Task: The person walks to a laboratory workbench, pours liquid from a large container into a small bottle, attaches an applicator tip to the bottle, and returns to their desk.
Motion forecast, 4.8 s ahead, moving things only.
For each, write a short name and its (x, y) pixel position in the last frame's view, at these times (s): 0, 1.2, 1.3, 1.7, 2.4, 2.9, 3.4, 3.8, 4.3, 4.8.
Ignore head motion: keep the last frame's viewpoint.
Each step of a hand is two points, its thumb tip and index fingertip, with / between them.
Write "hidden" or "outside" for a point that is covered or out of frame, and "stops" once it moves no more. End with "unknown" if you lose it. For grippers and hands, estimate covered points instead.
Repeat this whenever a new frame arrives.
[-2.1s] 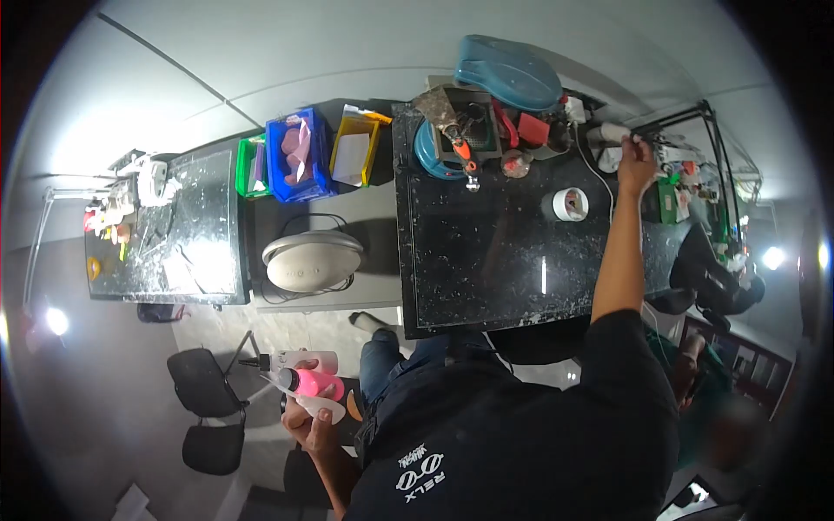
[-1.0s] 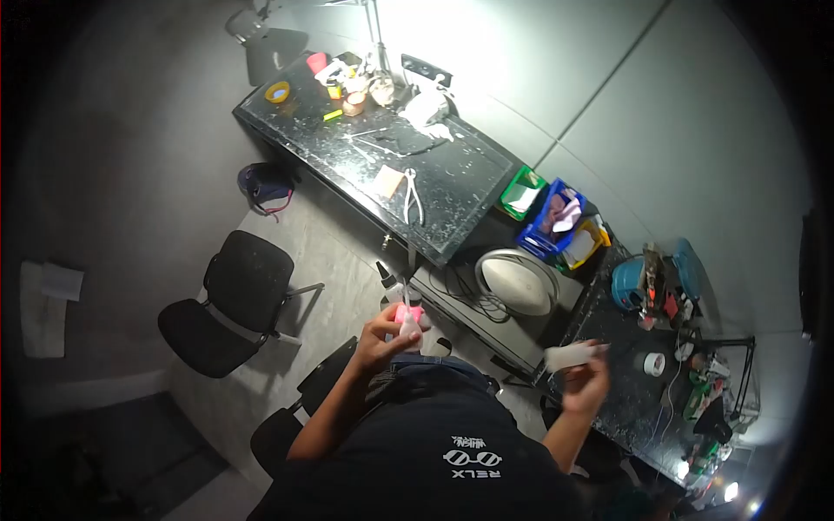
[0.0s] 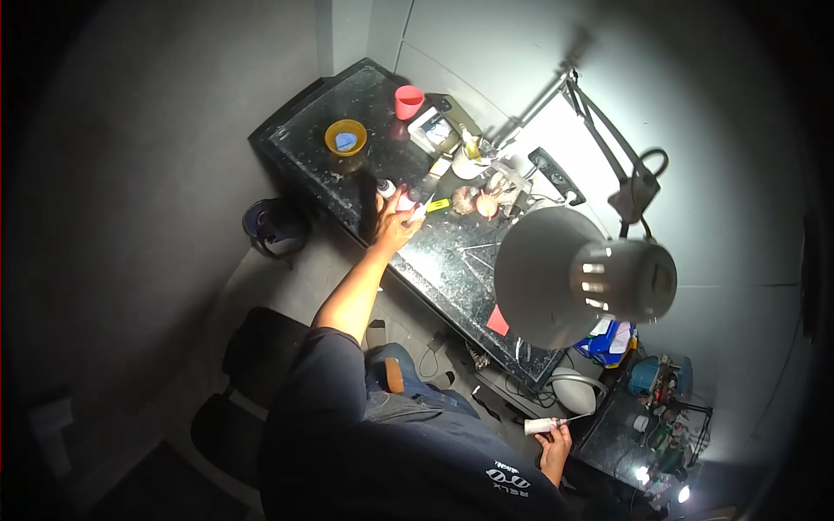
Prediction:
small translucent plastic bottle: (538, 426) (519, 439) (520, 440) (519, 448) (508, 463) (495, 471) (503, 466) (531, 483) (582, 506) outside
black-handled applicator brush: (569, 419) (556, 435) (555, 436) (552, 447) (540, 464) (524, 475) (530, 473) (547, 491) (585, 515) outside
translucent squeeze bottle with black nozzle: (387, 193) (383, 180) (383, 180) (383, 180) (385, 183) (397, 183) (404, 194) (409, 203) hidden hidden
left hand: (421, 218)/(418, 204) (418, 226)/(416, 213) (417, 229)/(414, 215) (407, 237)/(403, 224) (374, 191)/(372, 170) (396, 184)/(392, 174) (381, 190)/(367, 178) (402, 324)/(397, 323) (588, 496)/(597, 486) outside
right hand: (554, 421)/(554, 416) (533, 435)/(535, 431) (534, 436)/(536, 432) (533, 445)/(534, 440) (521, 460)/(520, 459) (508, 469)/(508, 468) (517, 468)/(517, 467) (539, 486)/(540, 485) (581, 510)/(582, 511) outside

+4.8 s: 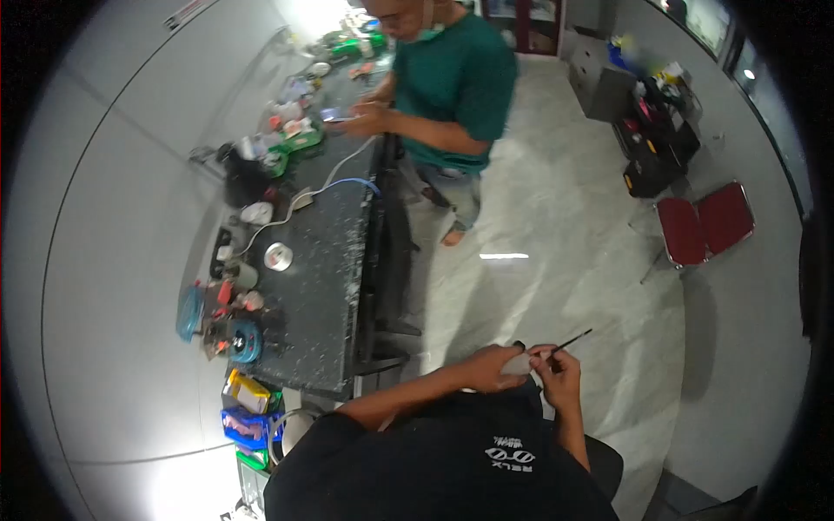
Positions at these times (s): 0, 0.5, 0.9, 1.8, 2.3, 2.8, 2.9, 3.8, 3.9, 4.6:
small translucent plastic bottle: (519, 363) (682, 129) (660, 66) (513, 18) (450, 23) (416, 25) (412, 30) (369, 57) (368, 55) (362, 66)
black-handled applicator brush: (563, 345) (682, 176) (698, 96) (539, 25) (456, 24) (392, 68) (387, 72) hidden hidden hidden
left hand: (522, 379)/(522, 359) (655, 207)/(650, 204) (655, 114)/(655, 107) (520, 47)/(509, 49) (460, 49)/(451, 53) (428, 52)/(421, 56) (423, 57)/(417, 62) (380, 80)/(374, 83) (379, 77)/(375, 80) (377, 83)/(366, 88)
right hand: (531, 356)/(533, 356) (669, 175)/(665, 169) (685, 87)/(690, 87) (535, 18)/(532, 15) (452, 15)/(450, 17) (386, 65)/(389, 65) (382, 68)/(384, 69) (331, 89)/(324, 93) (320, 100)/(306, 103) (294, 124)/(278, 118)

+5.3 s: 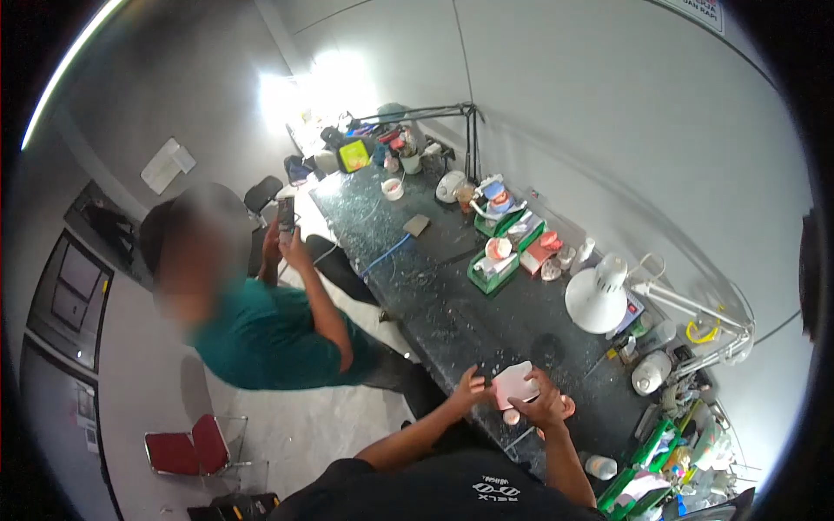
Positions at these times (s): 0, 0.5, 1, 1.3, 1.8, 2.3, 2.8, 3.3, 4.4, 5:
large translucent jug of pink liquid: (515, 386) (482, 445) (468, 461) (468, 464) (484, 455) (490, 455) (488, 467) (487, 438) (480, 471) (479, 473)
white screw cap: (533, 388) (506, 440) (508, 450) (510, 456) (512, 467) (513, 477) hidden hidden hidden hidden
small white inner plug: hidden hidden hidden hidden hidden hidden hidden (515, 428) (498, 489) (496, 491)
left hand: (492, 390)/(480, 367) (467, 427)/(489, 416) (455, 429)/(489, 433) (460, 431)/(494, 435) (472, 429)/(500, 428) (489, 415)/(513, 428) (507, 428)/(516, 444) (471, 401)/(506, 414) (468, 448)/(494, 445) (468, 451)/(491, 445)
right hand: (513, 395)/(530, 373) (502, 448)/(513, 438) (490, 480)/(481, 471) (483, 491)/(482, 478) (499, 473)/(511, 457) (508, 485)/(505, 479) (507, 498)/(497, 499) (533, 467)/(532, 460) (496, 500)/(510, 487) (499, 501)/(514, 490)

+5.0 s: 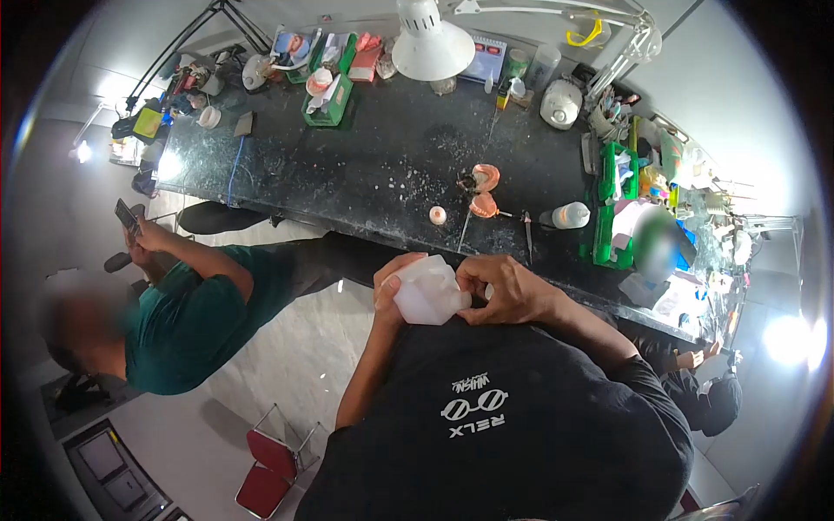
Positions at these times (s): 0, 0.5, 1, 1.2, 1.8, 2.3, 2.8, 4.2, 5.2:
small translucent plastic bottle: (438, 215) (438, 215) (438, 215) (438, 215) (435, 206) (500, 190) (549, 210) (568, 182) (563, 187)
large translucent jug of pink liquid: (427, 290) (429, 290) (415, 277) (395, 272) (353, 255) (339, 159) (361, 122) (372, 83) (370, 81)
white screw cap: hidden hidden hidden hidden hidden (533, 200) (578, 216) (581, 206) (573, 205)
small white inner plug: (464, 300) (467, 303) (483, 252) (488, 253) (496, 251) (506, 248) stops
left hand: (391, 275)/(422, 254) (396, 278)/(422, 252) (370, 267)/(408, 241) (342, 265)/(378, 235) (314, 274)/(324, 224) (278, 178)/(295, 109) (289, 163)/(276, 41) (329, 109)/outside (321, 116)/outside
right hand: (466, 309)/(473, 286) (469, 309)/(478, 291) (478, 250)/(494, 244) (483, 246)/(494, 240) (432, 215)/(434, 198) (482, 206)/(490, 155) (508, 217)/(519, 146) (513, 205)/(528, 134) (506, 210)/(517, 143)

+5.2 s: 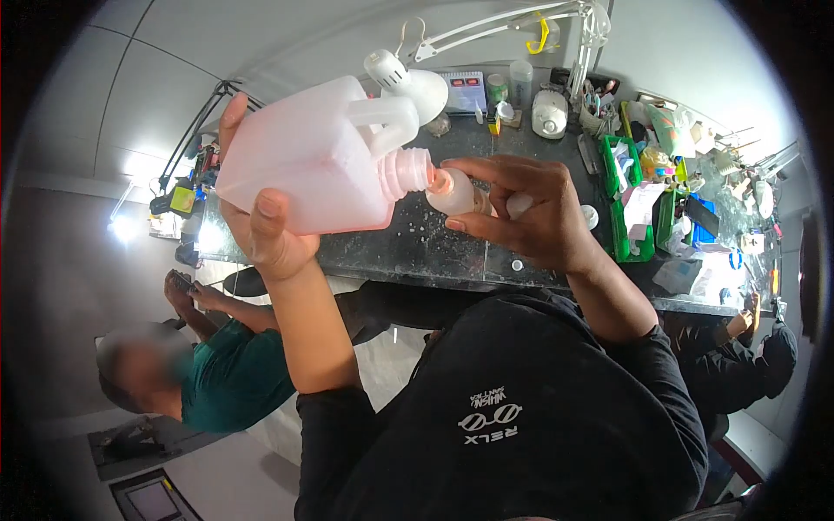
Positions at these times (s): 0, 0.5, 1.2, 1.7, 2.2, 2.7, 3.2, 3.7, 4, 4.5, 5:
small translucent plastic bottle: (452, 191) (454, 197) (459, 196) (461, 206) (459, 202) (460, 188) (466, 187) (470, 190) (472, 190) (473, 188) (464, 189)
large translucent jug of pink liquid: (314, 160) (312, 163) (307, 165) (309, 167) (312, 165) (312, 160) (317, 159) (317, 158) (318, 157) (330, 161) (342, 178)
left hand: (273, 196)/(241, 99) (273, 200)/(238, 101) (273, 205)/(238, 101) (275, 210)/(237, 102) (274, 206)/(239, 98) (279, 199)/(243, 95) (288, 194)/(247, 90) (291, 194)/(249, 90) (292, 193)/(249, 89) (291, 197)/(261, 100) (283, 211)/(275, 129)

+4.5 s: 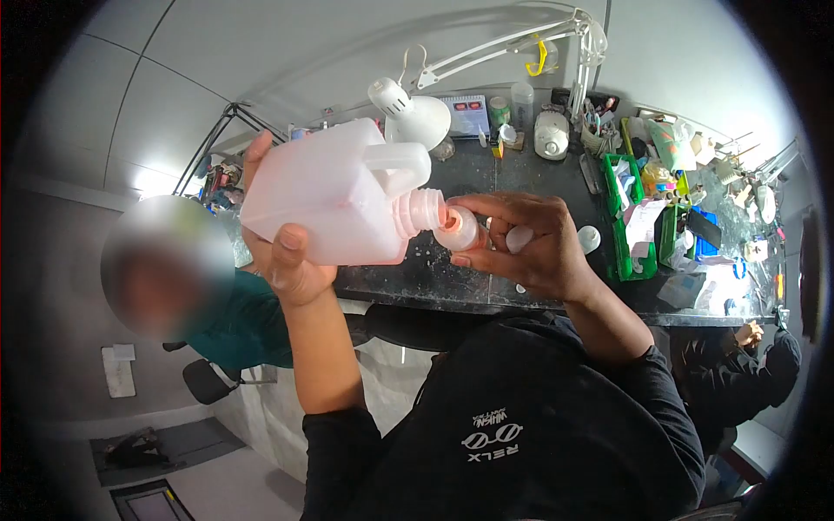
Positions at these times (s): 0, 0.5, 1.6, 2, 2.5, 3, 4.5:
large translucent jug of pink liquid: (334, 195) (346, 210) (342, 220) (325, 208) (323, 200) (324, 195) (350, 239)
left hand: (297, 232)/(268, 134) (290, 242)/(282, 160) (285, 254)/(278, 173) (284, 251)/(253, 143) (292, 245)/(252, 128) (298, 243)/(250, 126) (291, 273)/(290, 199)

